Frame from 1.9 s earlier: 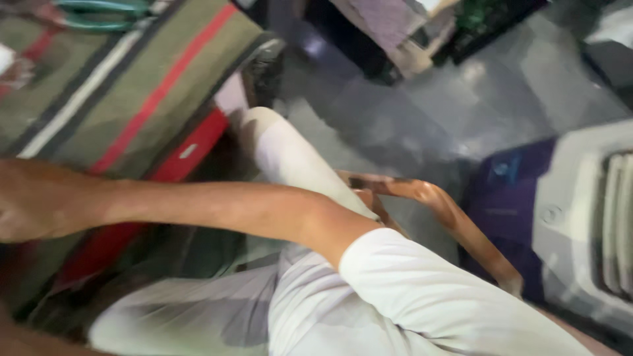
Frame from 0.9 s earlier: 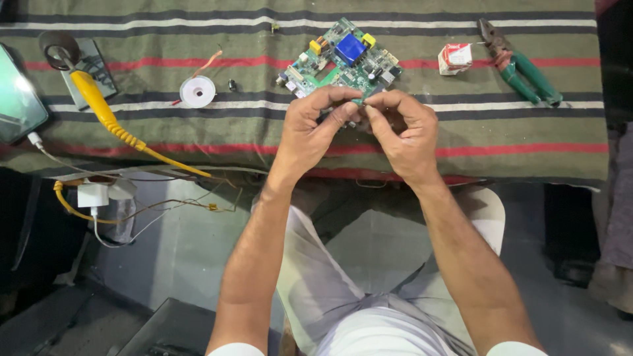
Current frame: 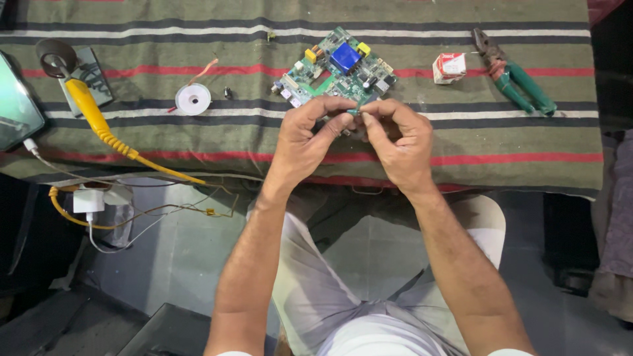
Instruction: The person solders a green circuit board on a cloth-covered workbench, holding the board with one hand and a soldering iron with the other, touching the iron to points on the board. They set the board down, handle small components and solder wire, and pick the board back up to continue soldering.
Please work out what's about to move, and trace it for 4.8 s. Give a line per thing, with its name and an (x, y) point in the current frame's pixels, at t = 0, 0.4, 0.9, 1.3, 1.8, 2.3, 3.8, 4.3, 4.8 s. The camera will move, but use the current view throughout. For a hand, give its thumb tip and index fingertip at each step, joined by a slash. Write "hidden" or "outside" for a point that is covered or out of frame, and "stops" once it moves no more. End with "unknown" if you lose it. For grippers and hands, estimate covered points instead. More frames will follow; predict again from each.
small green capacitor: (354, 112) (354, 113) (355, 114) (353, 112) (352, 112) (353, 112) (353, 113) (297, 134) (132, 226)
left hand: (349, 117)/(352, 105) (349, 120)/(351, 106) (350, 122)/(352, 108) (348, 119)/(351, 107) (348, 118)/(352, 107) (348, 117)/(352, 107) (350, 120)/(352, 105) (290, 149)/(289, 130) (137, 233)/(121, 224)
right hand: (367, 117)/(364, 112) (365, 119)/(365, 114) (365, 118)/(365, 116) (365, 118)/(363, 115) (365, 118)/(362, 115) (365, 120)/(362, 115) (365, 119)/(366, 114) (343, 113)/(350, 108) (91, 146)/(32, 103)

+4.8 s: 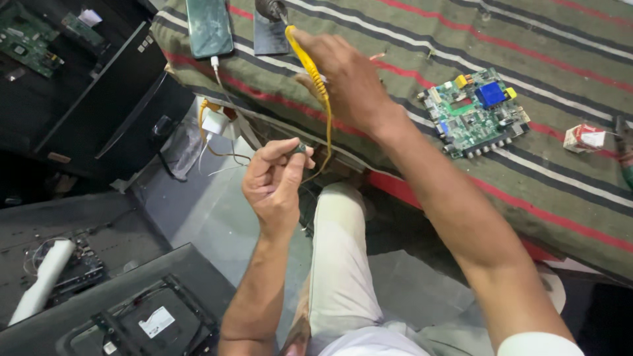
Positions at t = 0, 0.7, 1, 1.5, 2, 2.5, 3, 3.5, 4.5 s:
yellow soldering iron: (298, 45) (553, 215) (563, 276) (549, 221) (548, 217) stops
small green capacitor: (300, 149) (435, 114) (472, 122) (485, 126) (488, 130) (490, 130) stops
left hand: (299, 157)/(295, 144) (431, 125)/(429, 109) (465, 133)/(465, 118) (480, 136)/(480, 120) (481, 139)/(482, 126) (484, 141)/(486, 127) stops
right hand: (297, 78)/(295, 30) (594, 232)/(566, 217) (595, 293)/(573, 274) (591, 233)/(561, 216) (588, 228)/(558, 211) stops

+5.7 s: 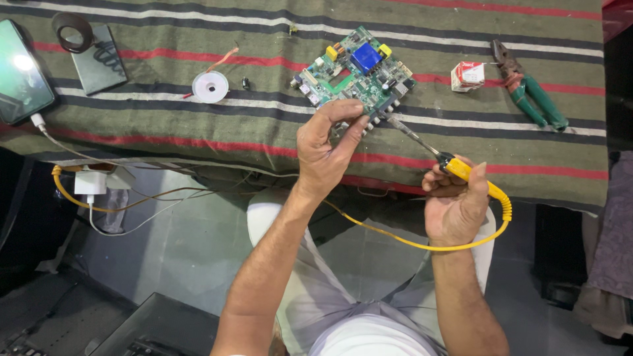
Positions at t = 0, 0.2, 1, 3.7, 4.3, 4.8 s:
yellow soldering iron: (456, 166) (459, 166) (178, 73) hidden hidden hidden
small green capacitor: (366, 111) (363, 109) (163, 173) hidden hidden hidden
wooden drawer with red front: (374, 186) (374, 186) (374, 186) (394, 200) (388, 215) (388, 215)
left hand: (365, 121)/(357, 110) (361, 120)/(355, 107) (164, 179)/(161, 166) unknown
right hand: (488, 170)/(458, 160) (491, 171)/(462, 160) (143, 95)/(140, 75) (362, 209)/(361, 195) (375, 268)/(374, 258) (398, 177)/(393, 155)

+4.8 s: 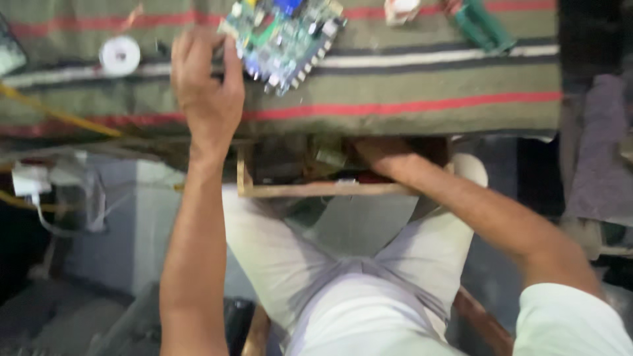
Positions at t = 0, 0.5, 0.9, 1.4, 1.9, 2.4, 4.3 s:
small red container: (357, 149) (364, 151) (363, 160) hidden hidden hidden outside
right hand: (348, 130)/(340, 107) (365, 170)/(361, 142) (365, 171)/(359, 155) (354, 154)/(351, 140) (350, 154)/(355, 144) (349, 153)/(352, 140) outside

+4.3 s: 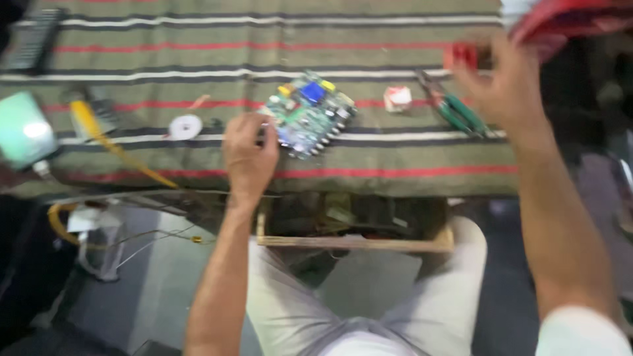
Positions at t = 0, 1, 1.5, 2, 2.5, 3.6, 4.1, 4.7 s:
small red container: (463, 55) (465, 35) (467, 25) stops
left hand: (270, 126)/(267, 122) (269, 120)/(266, 119) (261, 117)/(261, 118) (282, 124)/(271, 116) (283, 123)/(277, 119) (303, 125)/(301, 114) (302, 126)/(300, 113) (304, 135)/(300, 119)

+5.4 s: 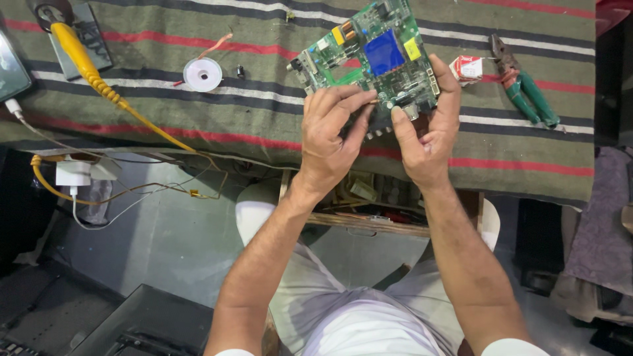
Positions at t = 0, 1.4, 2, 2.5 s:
green circuit board: (368, 67) (386, 61) stops
left hand: (370, 110)/(371, 93) (383, 106)/(381, 87) stops
right hand: (396, 111)/(432, 67) (406, 112)/(455, 74) stops

